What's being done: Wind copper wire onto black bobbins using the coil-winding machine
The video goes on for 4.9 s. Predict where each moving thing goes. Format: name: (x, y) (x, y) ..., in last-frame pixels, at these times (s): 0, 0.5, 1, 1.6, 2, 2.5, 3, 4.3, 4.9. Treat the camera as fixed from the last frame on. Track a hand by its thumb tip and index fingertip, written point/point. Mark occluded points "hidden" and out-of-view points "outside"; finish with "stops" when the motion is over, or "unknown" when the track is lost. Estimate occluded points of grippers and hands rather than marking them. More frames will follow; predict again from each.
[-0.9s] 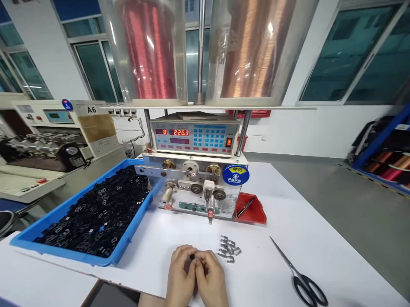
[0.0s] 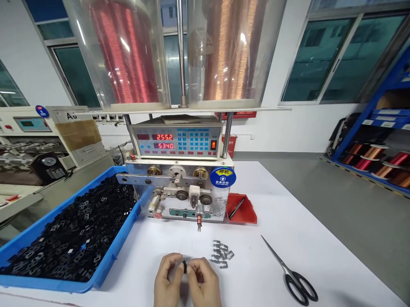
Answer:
bobbin wound with red wire: (199, 220) (200, 221) (202, 222) (197, 260) (199, 260) (187, 250) (183, 254) (197, 273) (196, 272)
small metal retaining clip: (199, 228) (201, 230) (199, 267) (199, 267) (199, 267) (199, 267) (199, 267) hidden hidden
left hand: (184, 261)/(181, 257) (203, 213)/(199, 219) (203, 212)/(198, 218) (196, 255)/(199, 250) (199, 257)/(200, 252) (188, 251)/(190, 246) (182, 255)/(184, 248) (199, 280)/(198, 265) (197, 277)/(200, 266)
right hand: (191, 265)/(189, 272) (202, 227)/(196, 236) (205, 247)/(202, 253) (203, 249)/(201, 248) (202, 259)/(199, 260) (199, 264)/(193, 263) (208, 276)/(200, 262) (207, 279)/(200, 279) (199, 280)/(204, 276)

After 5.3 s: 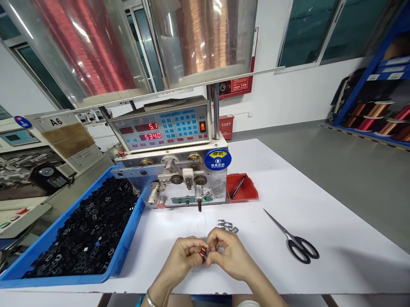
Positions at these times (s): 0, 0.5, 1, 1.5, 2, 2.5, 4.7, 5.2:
bobbin wound with red wire: (203, 252) (207, 244) (214, 237) (212, 240) (210, 244) (206, 249) (163, 237) (163, 237)
black-handled scissors: (291, 238) (291, 238) (291, 238) (291, 238) (291, 238) (280, 246) (272, 248) (272, 248)
black plastic bobbin: hidden hidden hidden hidden hidden hidden (127, 237) (147, 240)
gray U-shaped core: (208, 253) (212, 240) hidden hidden hidden hidden hidden hidden
left hand: (207, 259)/(208, 251) (206, 246)/(211, 235) (216, 232)/(217, 233) (219, 232)/(219, 239) (216, 230)/(215, 240) (213, 233)/(213, 243) (122, 235)/(125, 236) (136, 239)/(138, 236)
right hand: (204, 258)/(210, 252) (207, 245)/(206, 239) (214, 239)/(213, 242) (210, 238)/(211, 229) (256, 229)/(256, 220) (287, 249)/(276, 240) unknown

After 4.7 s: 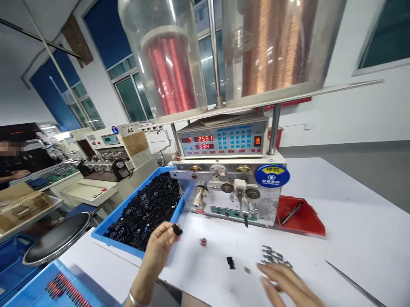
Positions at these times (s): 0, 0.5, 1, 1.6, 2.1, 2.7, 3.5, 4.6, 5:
black plastic bobbin: (231, 263) (231, 263) (231, 263) (231, 263) (231, 263) (230, 259) (245, 282) (248, 228) (245, 218)
black plastic bobbin: (177, 229) (194, 238) (151, 218) (171, 238) (156, 236) hidden hidden hidden hidden
left hand: (175, 226)/(175, 228) (187, 233)/(186, 232) (155, 219)/(152, 219) (168, 239)/(166, 232) (155, 240)/(154, 233) (228, 260)/(236, 257) (243, 293)/(244, 273) (250, 236)/(251, 225) (248, 227)/(240, 219)

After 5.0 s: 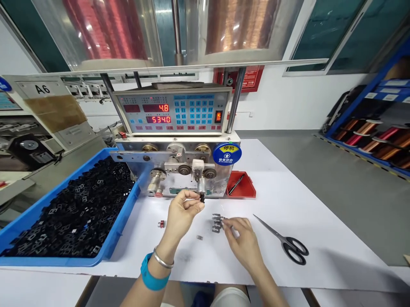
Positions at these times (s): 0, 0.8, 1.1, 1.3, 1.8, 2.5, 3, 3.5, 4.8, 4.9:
small metal retaining clip: (200, 237) (204, 206) stops
left hand: (204, 204)/(197, 198) (202, 199)/(194, 189) (201, 199)/(195, 189) (200, 198)/(195, 189) (199, 197)/(195, 189) (198, 202)/(194, 197) (202, 196)/(198, 201) (194, 184)/(189, 186) (200, 188)/(190, 195) (200, 192)/(191, 200)
right hand: (225, 224)/(221, 223) (205, 210)/(204, 216) (205, 208)/(204, 217) (203, 205)/(202, 215) (202, 204)/(203, 216) (222, 185)/(224, 200) (201, 201)/(200, 207) (207, 198)/(205, 183) stops

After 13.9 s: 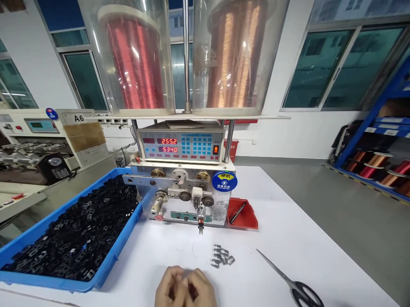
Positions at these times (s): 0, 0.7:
left hand: (184, 267)/(183, 270) (200, 220)/(199, 228)
right hand: (189, 272)/(188, 284) (207, 223)/(204, 226)

